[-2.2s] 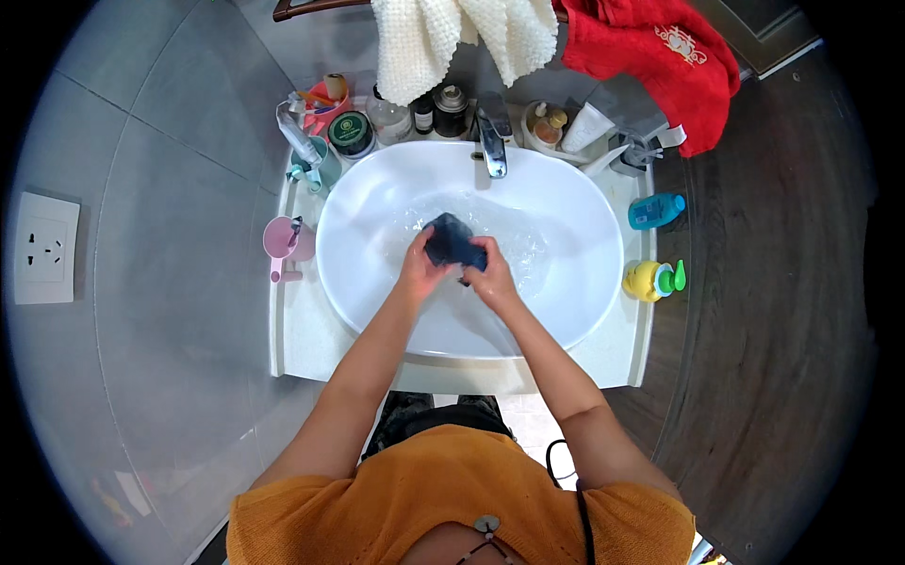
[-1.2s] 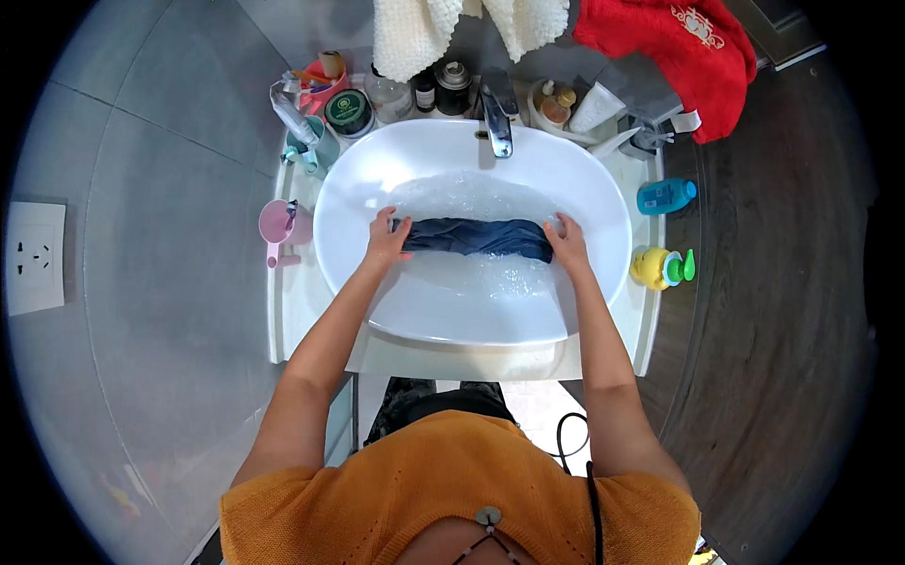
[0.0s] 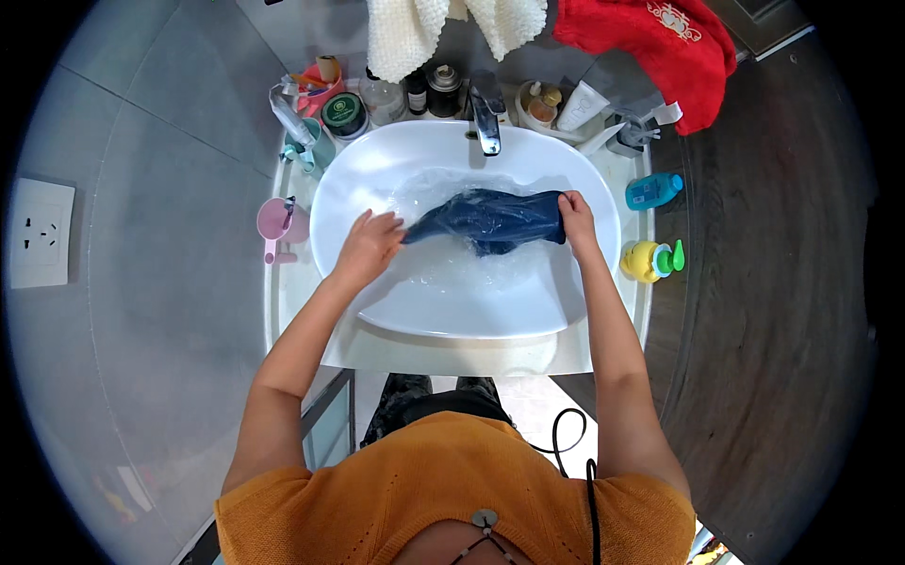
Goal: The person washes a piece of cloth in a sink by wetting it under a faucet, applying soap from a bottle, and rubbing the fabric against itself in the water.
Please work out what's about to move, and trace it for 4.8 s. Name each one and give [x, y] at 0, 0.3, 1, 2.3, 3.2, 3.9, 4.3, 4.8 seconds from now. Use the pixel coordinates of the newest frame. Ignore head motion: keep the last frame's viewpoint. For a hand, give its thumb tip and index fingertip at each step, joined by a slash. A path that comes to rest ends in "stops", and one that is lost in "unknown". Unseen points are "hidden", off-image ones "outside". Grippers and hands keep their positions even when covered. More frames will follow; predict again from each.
dark blue cloth: [488, 219] [476, 232] [428, 254] [449, 242] [448, 252] [443, 258] [467, 258] [451, 230]
left hand: [395, 249]/[404, 228] [415, 247]/[414, 226] [422, 224]/[438, 227] [405, 232]/[395, 223] [417, 255]/[413, 241] [435, 216]/[450, 228] [441, 228]/[446, 238] [420, 257]/[427, 235]
right hand: [558, 196]/[557, 196] [499, 229]/[514, 196] [421, 281]/[418, 262] [493, 255]/[495, 225] [491, 279]/[485, 244] [440, 244]/[447, 248] [492, 235]/[502, 235] [489, 262]/[489, 249]

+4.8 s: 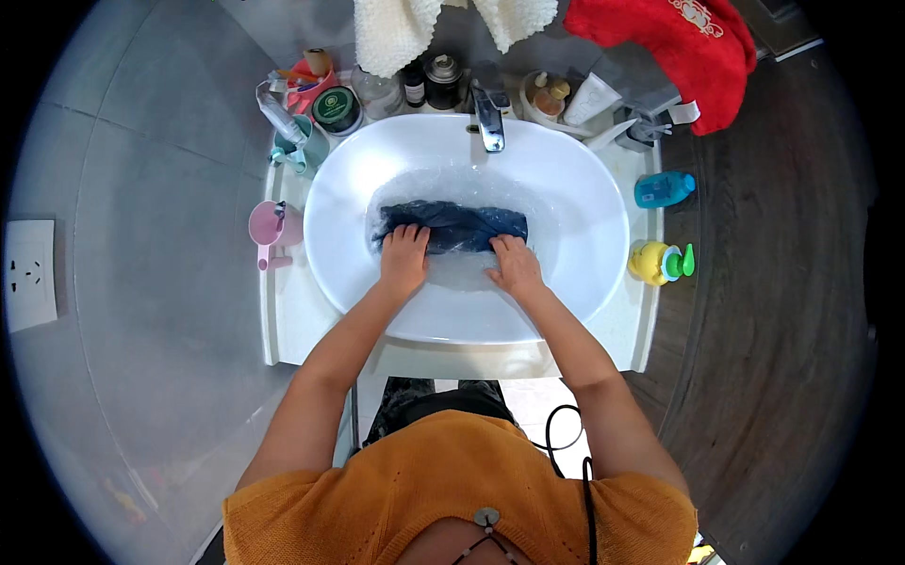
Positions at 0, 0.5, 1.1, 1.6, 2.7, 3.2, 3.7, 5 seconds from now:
dark blue cloth: [454, 227] [468, 237] [462, 240] [449, 238] [462, 235] [467, 237] [472, 204] [470, 241]
left hand: [421, 256]/[428, 233] [411, 221]/[411, 220] [426, 245]/[427, 225] [438, 203]/[450, 205] [425, 248]/[440, 225] [395, 219]/[399, 222] [373, 167]/[383, 163] [425, 231]/[419, 210]
right hand: [493, 260]/[494, 248] [526, 222]/[526, 221] [501, 246]/[500, 227] [439, 268]/[449, 238] [502, 248]/[497, 228] [536, 228]/[533, 226] [574, 183]/[571, 182] [476, 264]/[475, 228]

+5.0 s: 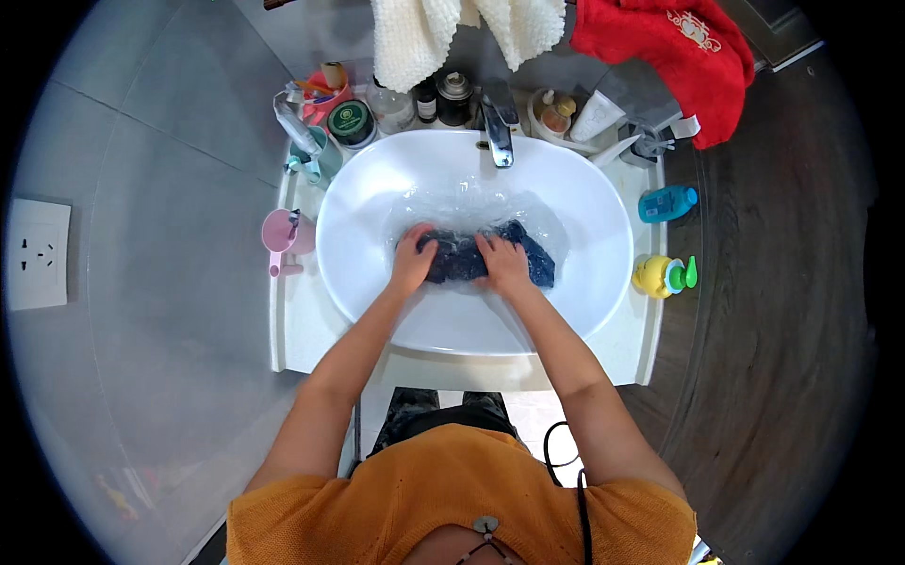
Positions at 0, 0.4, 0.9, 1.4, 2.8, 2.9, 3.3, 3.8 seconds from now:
dark blue cloth: [478, 256] [453, 261] [448, 264] [477, 252] [453, 263] [478, 268] [480, 239] [470, 253]
left hand: [435, 245]/[429, 224] [430, 238]/[443, 240] [439, 231]/[454, 248] [442, 224]/[457, 230] [454, 243]/[467, 249] [463, 247]/[476, 247] [438, 231]/[445, 230] [440, 232]/[464, 233]
right hand: [483, 278]/[483, 242] [468, 269]/[469, 242] [434, 274]/[445, 260] [513, 231]/[514, 227] [458, 252]/[462, 255] [494, 231]/[494, 236] [513, 239]/[523, 230] [467, 264]/[480, 238]

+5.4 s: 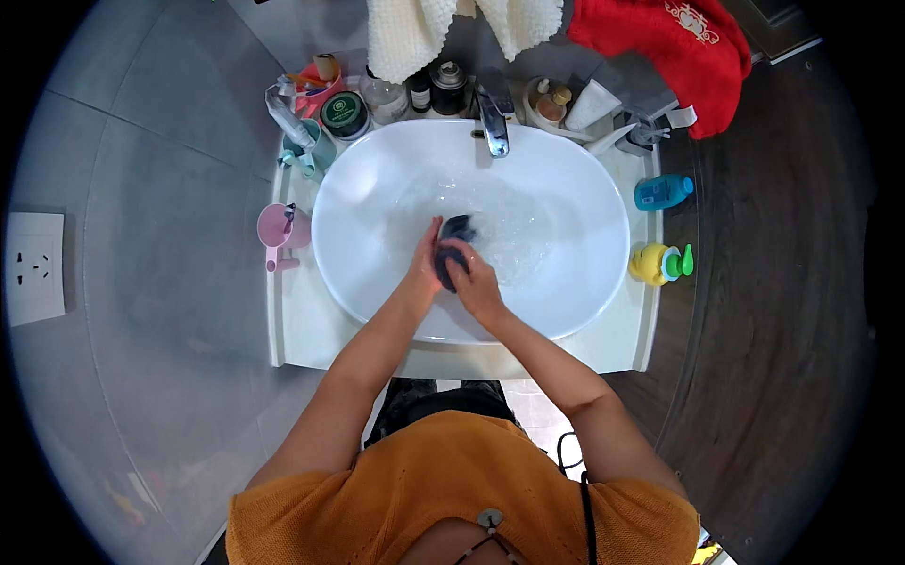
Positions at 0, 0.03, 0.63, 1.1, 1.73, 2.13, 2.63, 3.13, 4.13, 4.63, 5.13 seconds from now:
dark blue cloth: [452, 251] [448, 255] [479, 252] [462, 237] [472, 232] [447, 256] [480, 242] [459, 245] [480, 229] [457, 233] [446, 243]
left hand: [438, 218]/[459, 219] [437, 217]/[456, 219] [462, 235]/[469, 239] [421, 228]/[423, 228] [442, 224]/[452, 227] [446, 227]/[460, 229] [454, 227]/[459, 226] [438, 222]/[456, 227] [441, 214]/[447, 214] [434, 219]/[452, 224] [440, 225]/[451, 230]
right hand: [450, 260]/[452, 239] [449, 262]/[450, 245] [492, 230]/[495, 218] [493, 249]/[503, 226] [480, 262]/[483, 240] [439, 271]/[448, 263] [506, 227]/[509, 225] [480, 249]/[475, 227] [506, 228]/[512, 219] [476, 251]/[478, 225] [443, 242]/[451, 234]

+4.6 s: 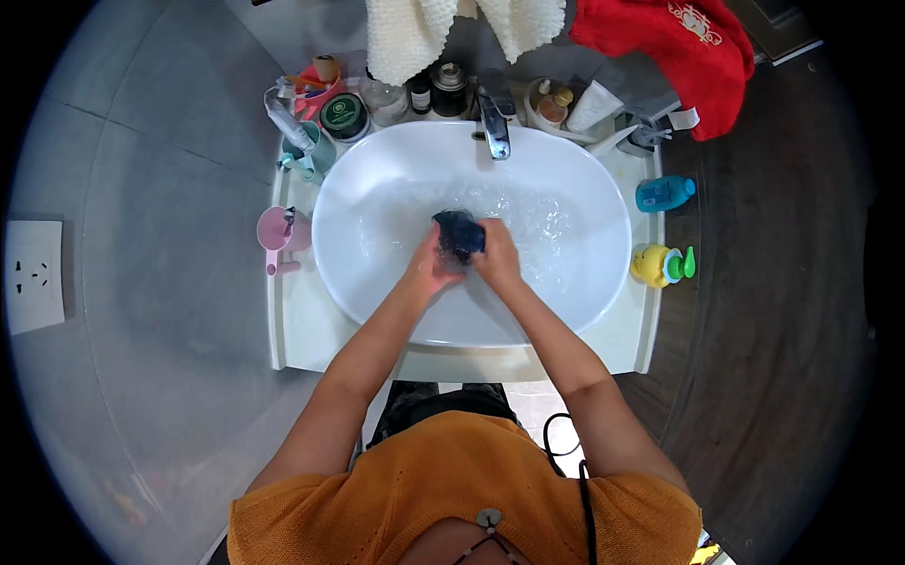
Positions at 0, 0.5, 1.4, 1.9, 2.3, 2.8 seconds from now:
dark blue cloth: [458, 236] [447, 246] [450, 241] [471, 238] [450, 266] [479, 249]
left hand: [435, 222]/[452, 226] [441, 228]/[452, 233] [421, 230]/[420, 227] [446, 227]/[460, 233] [449, 231]/[457, 243] [450, 234]/[455, 233]
right hand: [477, 253]/[479, 227] [444, 246]/[452, 238] [477, 259]/[484, 234] [483, 266]/[483, 244] [437, 284]/[445, 278] [502, 226]/[507, 222]

